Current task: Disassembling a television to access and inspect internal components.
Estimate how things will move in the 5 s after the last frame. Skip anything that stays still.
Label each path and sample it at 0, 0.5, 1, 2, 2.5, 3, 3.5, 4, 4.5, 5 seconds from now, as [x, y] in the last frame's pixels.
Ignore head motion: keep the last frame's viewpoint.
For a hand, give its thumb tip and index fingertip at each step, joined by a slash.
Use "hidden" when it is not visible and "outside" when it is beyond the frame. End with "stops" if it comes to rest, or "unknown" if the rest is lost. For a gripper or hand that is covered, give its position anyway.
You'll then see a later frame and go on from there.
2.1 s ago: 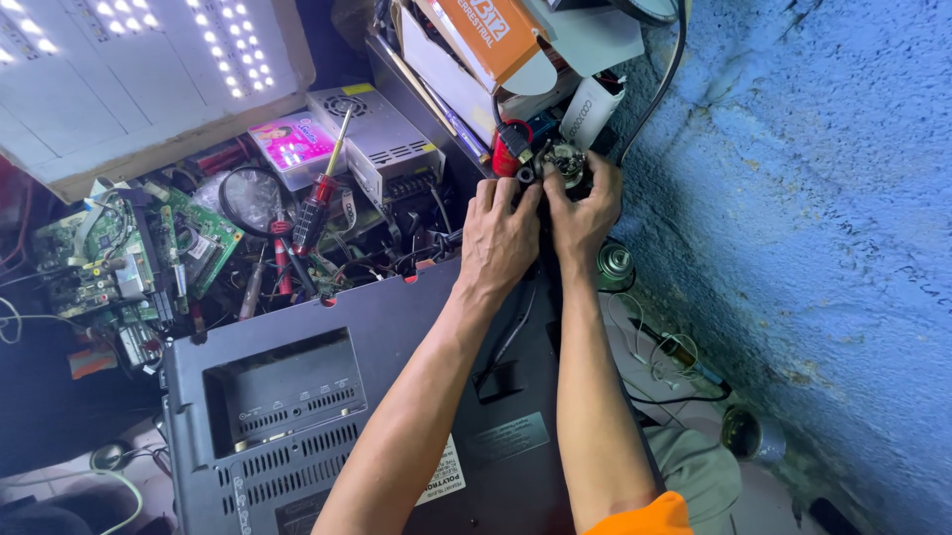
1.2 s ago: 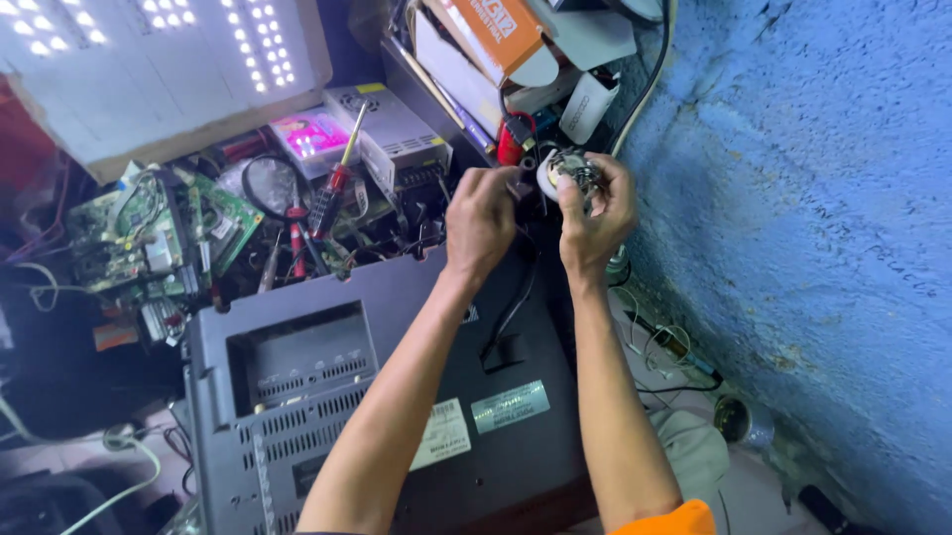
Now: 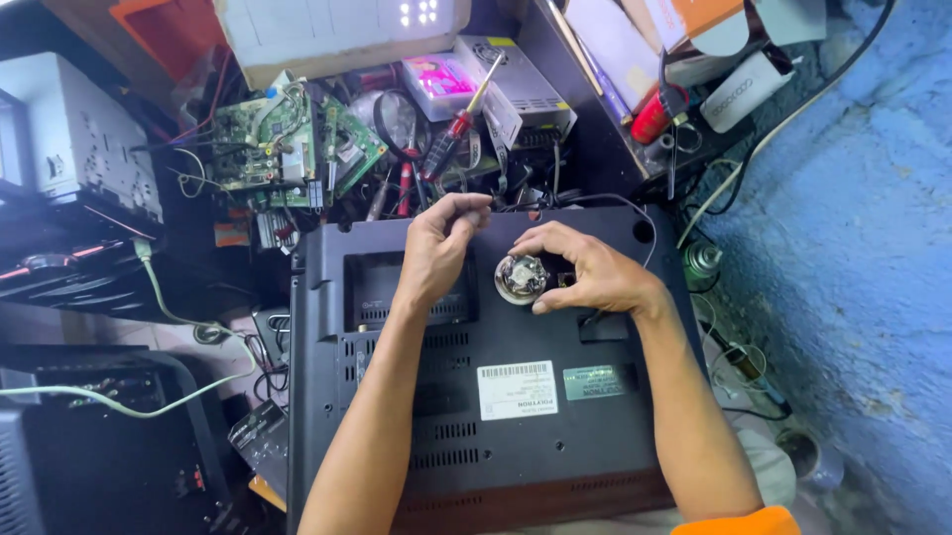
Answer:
round speaker magnet covered with screws: [521, 276] [525, 264] [529, 259] [531, 259] [534, 259] [535, 260] [533, 252] stops
left hand: [472, 219]/[490, 203] [486, 233]/[496, 223] [489, 239]/[499, 228] [501, 248]/[508, 242] [501, 248]/[514, 244] [504, 250]/[515, 246] [504, 248]/[510, 246] [516, 250]/[516, 251] [499, 221]/[503, 217] [446, 161]/[426, 142]
right hand: [534, 308]/[514, 255] [534, 304]/[522, 225] [533, 295]/[514, 240] [521, 294]/[528, 234] [524, 292]/[530, 234] [526, 292]/[525, 231] [540, 304]/[543, 249] [540, 525]/[593, 500] [553, 305]/[559, 315] [566, 215]/[550, 211]

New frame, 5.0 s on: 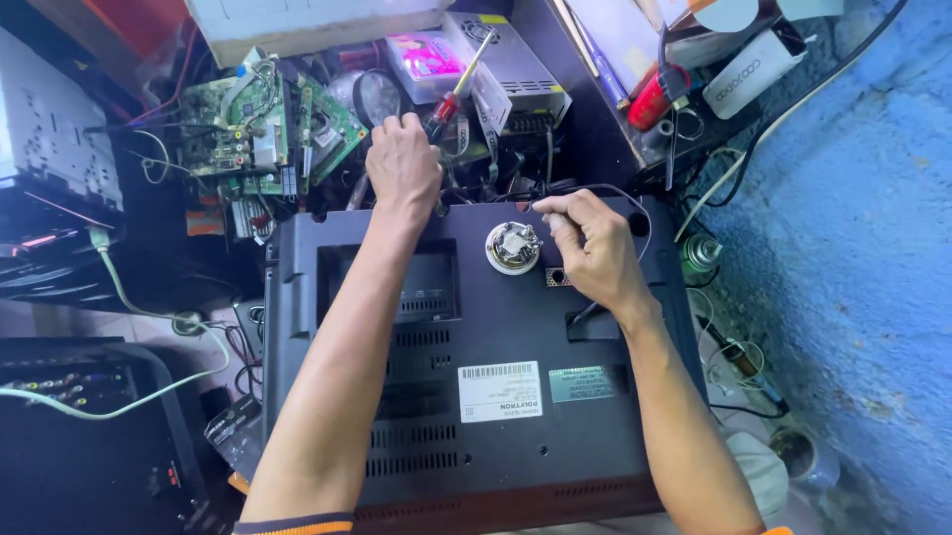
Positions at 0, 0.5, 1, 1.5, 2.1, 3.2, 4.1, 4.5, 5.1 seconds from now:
red and black handled screwdriver: [449, 103] [449, 103] [447, 90] [392, 195] [389, 202] stops
left hand: [433, 150]/[412, 129] [440, 148]/[415, 126] [439, 120]/[416, 121] [324, 150]/[354, 161] [318, 154]/[354, 167] [323, 155]/[359, 168] [325, 153]/[361, 166] [322, 153]/[359, 165] [314, 161]/[355, 168]
right hand: [552, 216]/[536, 211] [526, 263]/[526, 220] [508, 274]/[508, 220] [518, 275]/[522, 233] [507, 284]/[526, 221] [485, 281]/[541, 246] [512, 247]/[518, 250] [533, 228]/[531, 235] [525, 216]/[524, 206]

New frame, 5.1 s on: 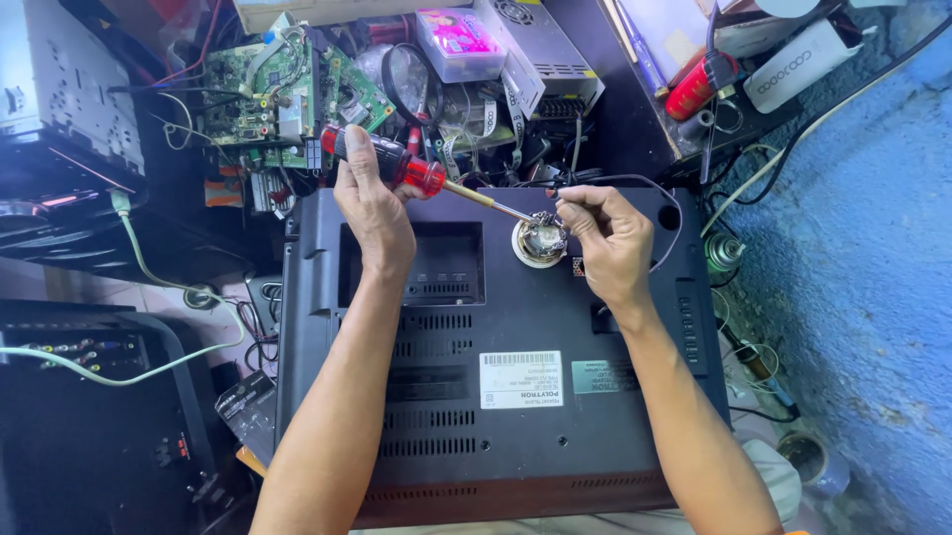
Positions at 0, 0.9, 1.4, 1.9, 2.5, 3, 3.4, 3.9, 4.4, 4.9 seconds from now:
left hand: [352, 130]/[389, 142] [349, 138]/[387, 142] [344, 135]/[380, 135] [374, 134]/[392, 124] [379, 131]/[390, 121] [357, 134]/[375, 131] [363, 134]/[382, 143] [374, 136]/[393, 140] [379, 139]/[397, 139] [382, 143]/[403, 155]
right hand: [561, 201]/[561, 191] [552, 204]/[556, 195] [546, 207]/[552, 198] [547, 205]/[554, 196] [528, 228]/[533, 215] [516, 261]/[514, 214] [634, 201]/[618, 157] [802, 182]/[786, 147] [789, 179]/[770, 145] [593, 218]/[586, 196]

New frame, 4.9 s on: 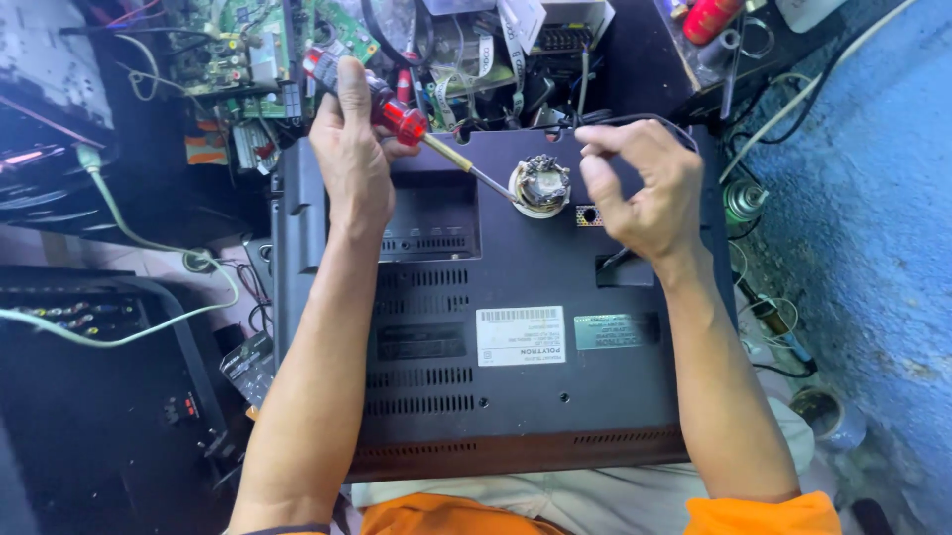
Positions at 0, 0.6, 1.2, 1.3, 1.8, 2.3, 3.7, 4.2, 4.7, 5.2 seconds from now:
red and black handled screwdriver: [409, 126] [403, 139] [408, 131] [409, 127] [424, 120] [403, 110] [349, 219] [365, 227] [356, 235] [363, 250]
left hand: [348, 74]/[378, 90] [346, 79]/[384, 102] [346, 83]/[380, 93] [347, 83]/[378, 92] [411, 109]/[379, 36] [431, 132]/[399, 65] [402, 243]/[294, 162] [408, 255]/[314, 172] [393, 252]/[318, 181] [390, 274]/[339, 183]
right hand: [592, 159]/[584, 133] [528, 214]/[506, 184] [507, 214]/[507, 182] [511, 208]/[512, 178] [520, 199]/[517, 173] [488, 230]/[490, 193] [439, 305]/[395, 273] [431, 282]/[424, 276] [433, 289]/[401, 261] [418, 302]/[411, 272]

